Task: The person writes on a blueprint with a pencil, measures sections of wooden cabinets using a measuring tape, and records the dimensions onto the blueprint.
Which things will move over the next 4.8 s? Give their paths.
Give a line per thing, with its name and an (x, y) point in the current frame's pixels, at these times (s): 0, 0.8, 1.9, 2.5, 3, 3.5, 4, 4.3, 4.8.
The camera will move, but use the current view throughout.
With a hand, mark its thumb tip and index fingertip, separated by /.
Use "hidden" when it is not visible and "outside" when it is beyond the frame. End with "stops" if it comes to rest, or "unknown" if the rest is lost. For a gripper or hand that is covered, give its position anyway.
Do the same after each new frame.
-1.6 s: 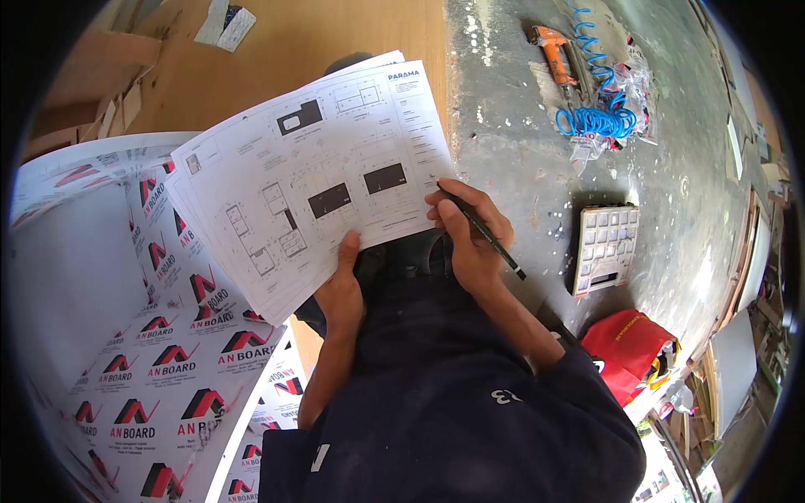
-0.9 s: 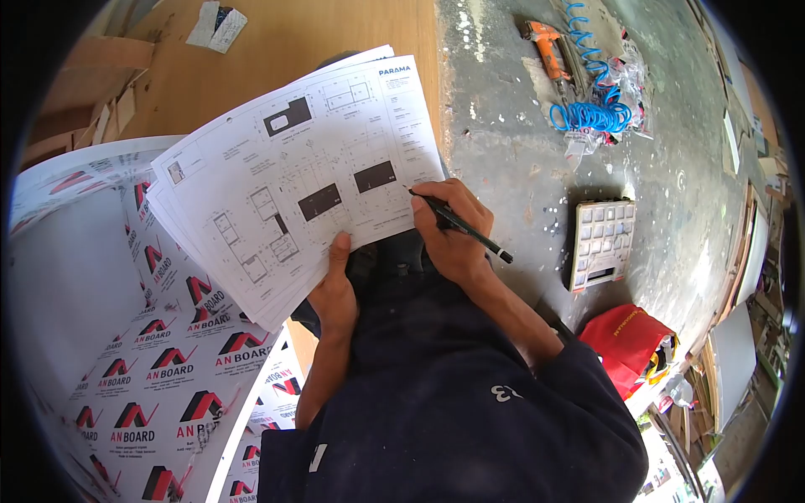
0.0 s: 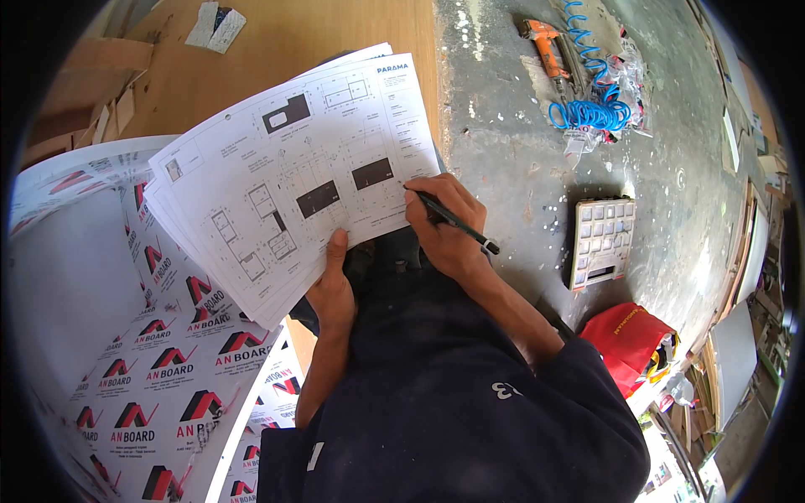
stack of white blueprint sheets: hidden (299, 177) (300, 176) (300, 175) (300, 175) (305, 177) (323, 113) (335, 26) (304, 42)
dark green pencil: (452, 219) (462, 229) (463, 215) (459, 213) (464, 211) (490, 189) (453, 83) (432, 32) (374, 42)
black and yellow tape measure: hidden hidden hidden hidden hidden hidden hidden (305, 251) (225, 227)
right hand: (411, 195)/(413, 185) (420, 206)/(420, 199) (420, 196)/(420, 191) (418, 195)/(419, 188) (419, 194)/(420, 187) (468, 159)/(459, 138) (397, 78)/(394, 76) (392, 24)/(390, 23) (354, 20)/(342, 23)

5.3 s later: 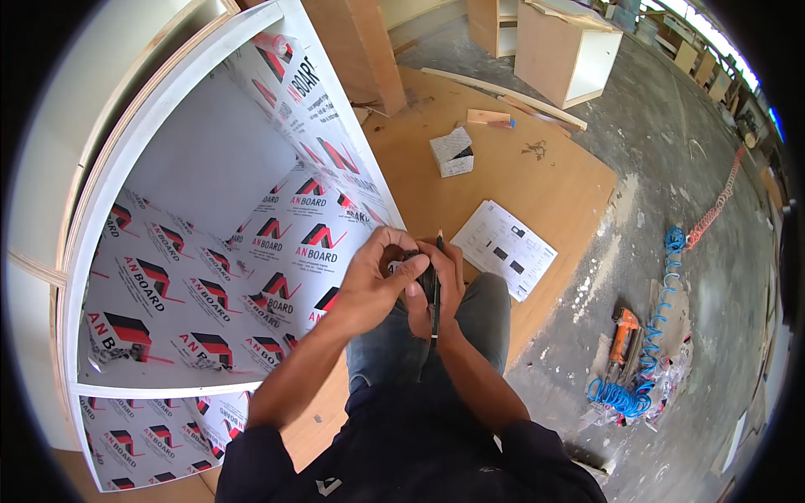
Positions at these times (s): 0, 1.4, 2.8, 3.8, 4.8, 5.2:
dark green pencil: (438, 287) (421, 266) (409, 262) (411, 261) stops
black and yellow tape measure: (413, 270) (412, 257) (404, 257) stops
left hand: (421, 263)/(412, 250) (338, 100)/(325, 93) (334, 91)/(329, 88) (341, 98)/(321, 89) (348, 77)/(321, 92) (350, 81)/(325, 94)
right hand: (404, 279)/(424, 242) (412, 249)/(410, 240) (395, 245)/(405, 235) stops

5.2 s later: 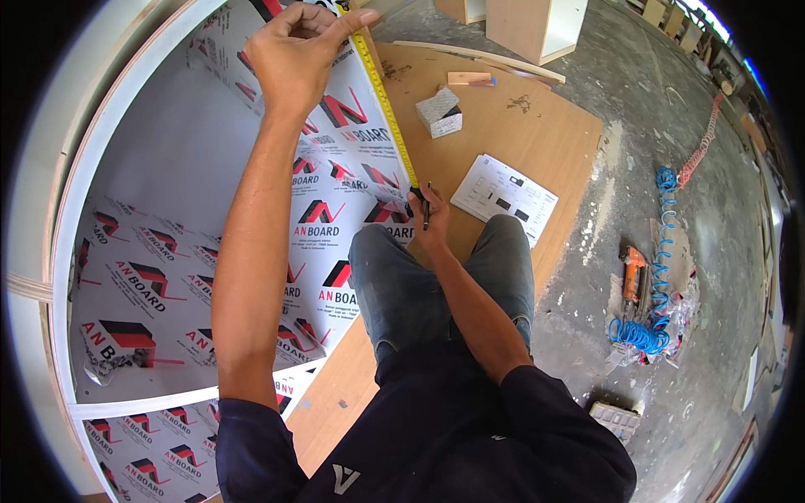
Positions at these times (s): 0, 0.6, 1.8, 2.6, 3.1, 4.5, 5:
dark green pencil: (426, 207) (425, 211) (427, 213) (427, 214) (427, 213) (452, 231) (437, 278)
black and yellow tape measure: (419, 197) (418, 203) (420, 203) (422, 205) (422, 205) (439, 223) (418, 271)
left hand: (369, 15)/(341, 29) (375, 31)/(337, 43) (377, 34)/(336, 45) (378, 40)/(337, 51) (378, 40)/(335, 52) (340, 77)/(315, 81) (366, 257)/(357, 257)
right hand: (409, 195)/(417, 185) (409, 200)/(417, 188) (411, 201)/(419, 189) (412, 203)/(418, 191) (412, 203)/(419, 190) (430, 223)/(433, 208) (413, 281)/(411, 257)

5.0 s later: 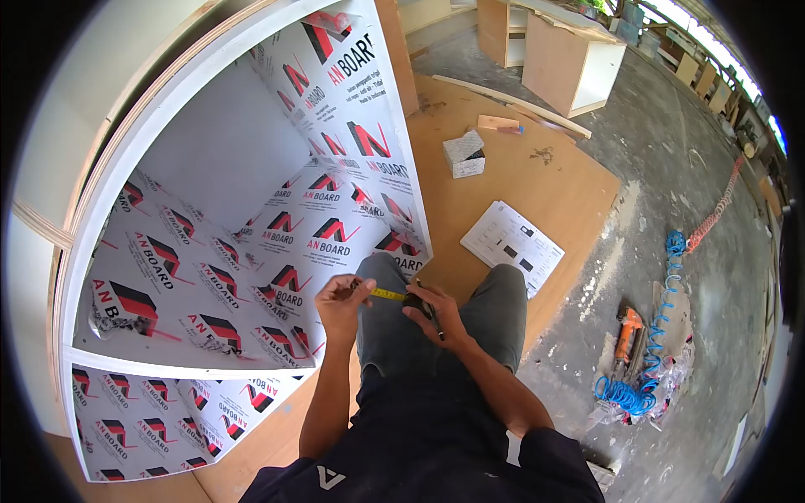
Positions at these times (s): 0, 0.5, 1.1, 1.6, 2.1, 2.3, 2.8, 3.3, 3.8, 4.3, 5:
dark green pencil: (431, 312) (442, 322) (427, 325) (467, 307) (411, 340) (407, 341) (423, 328) (377, 343) (319, 360) (291, 391) (388, 265)
black and yellow tape measure: (415, 303) (418, 308) (403, 316) (399, 331) (388, 335) (382, 340) (391, 340) (244, 401) (221, 413) (265, 400) (271, 322)
left hand: (369, 281)/(361, 280) (410, 306)/(404, 295) (396, 316)/(403, 303) (382, 319)/(391, 309) (384, 335)/(385, 326) (384, 338)/(382, 328) (382, 338)/(381, 329) (223, 402)/(228, 388) (204, 416)/(204, 403) (225, 422)/(228, 417) (120, 472)/(114, 458)
right hand: (409, 311)/(411, 288) (412, 321)/(421, 294) (397, 332)/(408, 296) (446, 298)/(449, 277) (387, 349)/(381, 315) (385, 351)/(377, 317) (401, 320)/(395, 297) (487, 249)/(485, 240) (300, 367)/(284, 331) (283, 409)/(253, 375) (362, 260)/(347, 248)

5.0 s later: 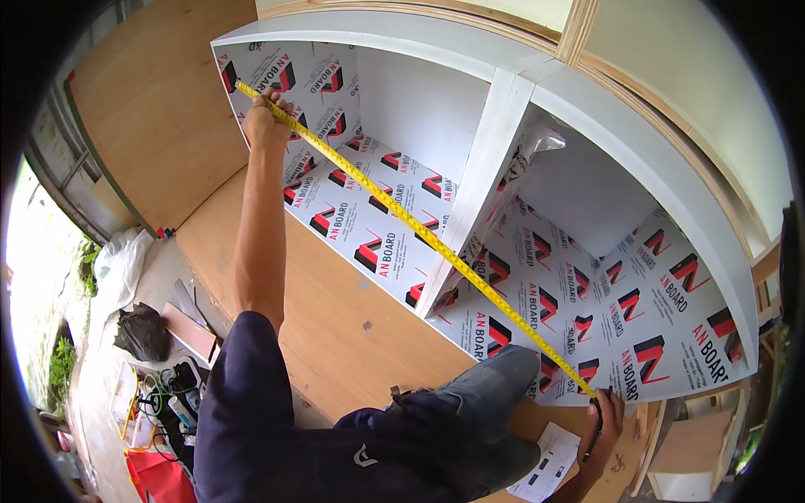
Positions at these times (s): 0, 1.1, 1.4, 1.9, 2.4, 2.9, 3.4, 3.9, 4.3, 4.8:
dark green pencil: (596, 430) (652, 323) (643, 302) (630, 288) (633, 282) (639, 276) stops
black and yellow tape measure: (601, 402) (669, 283) (659, 271) (652, 261) (656, 253) (662, 249) stops
left hand: (252, 97)/(270, 90) (266, 53)/(275, 51) (265, 53)/(275, 50) (268, 53)/(278, 51) stops
right hand: (597, 410)/(603, 394) (652, 275)/(664, 254) (644, 266)/(658, 247) (634, 250)/(651, 237) (637, 244)/(654, 231) (643, 239)/(659, 226) stops

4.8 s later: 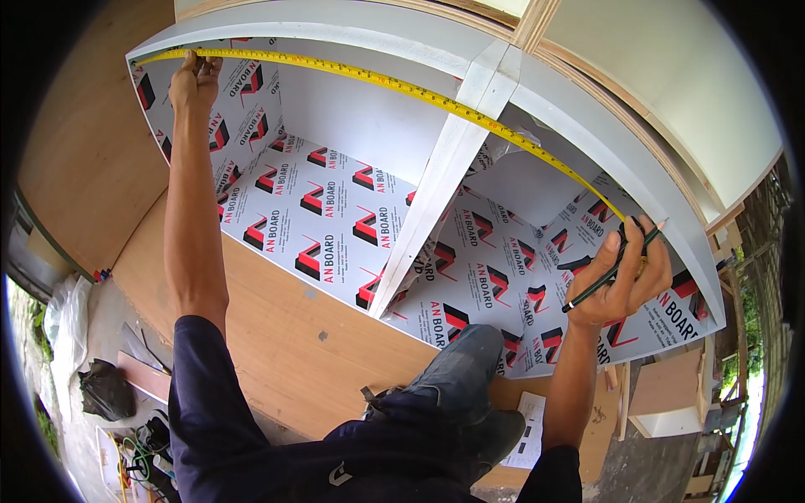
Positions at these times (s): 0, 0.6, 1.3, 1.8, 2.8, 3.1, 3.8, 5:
stack of white blueprint sheets: (530, 430) (530, 430) (530, 430) (530, 430) (530, 430) (528, 429) (527, 427) (512, 453)
dark green pencil: (614, 267) (611, 270) (494, 421) (487, 439) (545, 466) (539, 454) (538, 453) (548, 470)
black and yellow tape measure: (633, 236) (623, 237) (499, 395) (482, 428) (474, 402) (469, 406) (467, 400) hidden
left hand: (188, 54)/(196, 48) (186, 54)/(195, 49) (480, 379)/(485, 379) (488, 403)/(494, 423) (488, 386)/(482, 396) (480, 392)/(472, 399) (476, 383)/(471, 395) (504, 428)/(501, 422)
right hand: (618, 232)/(630, 218) (614, 236)/(625, 222) (486, 404)/(513, 391) (485, 429)/(510, 420) (530, 469)/(537, 471) (518, 458)/(540, 460) (516, 457)/(532, 460) (516, 496)/(528, 478)

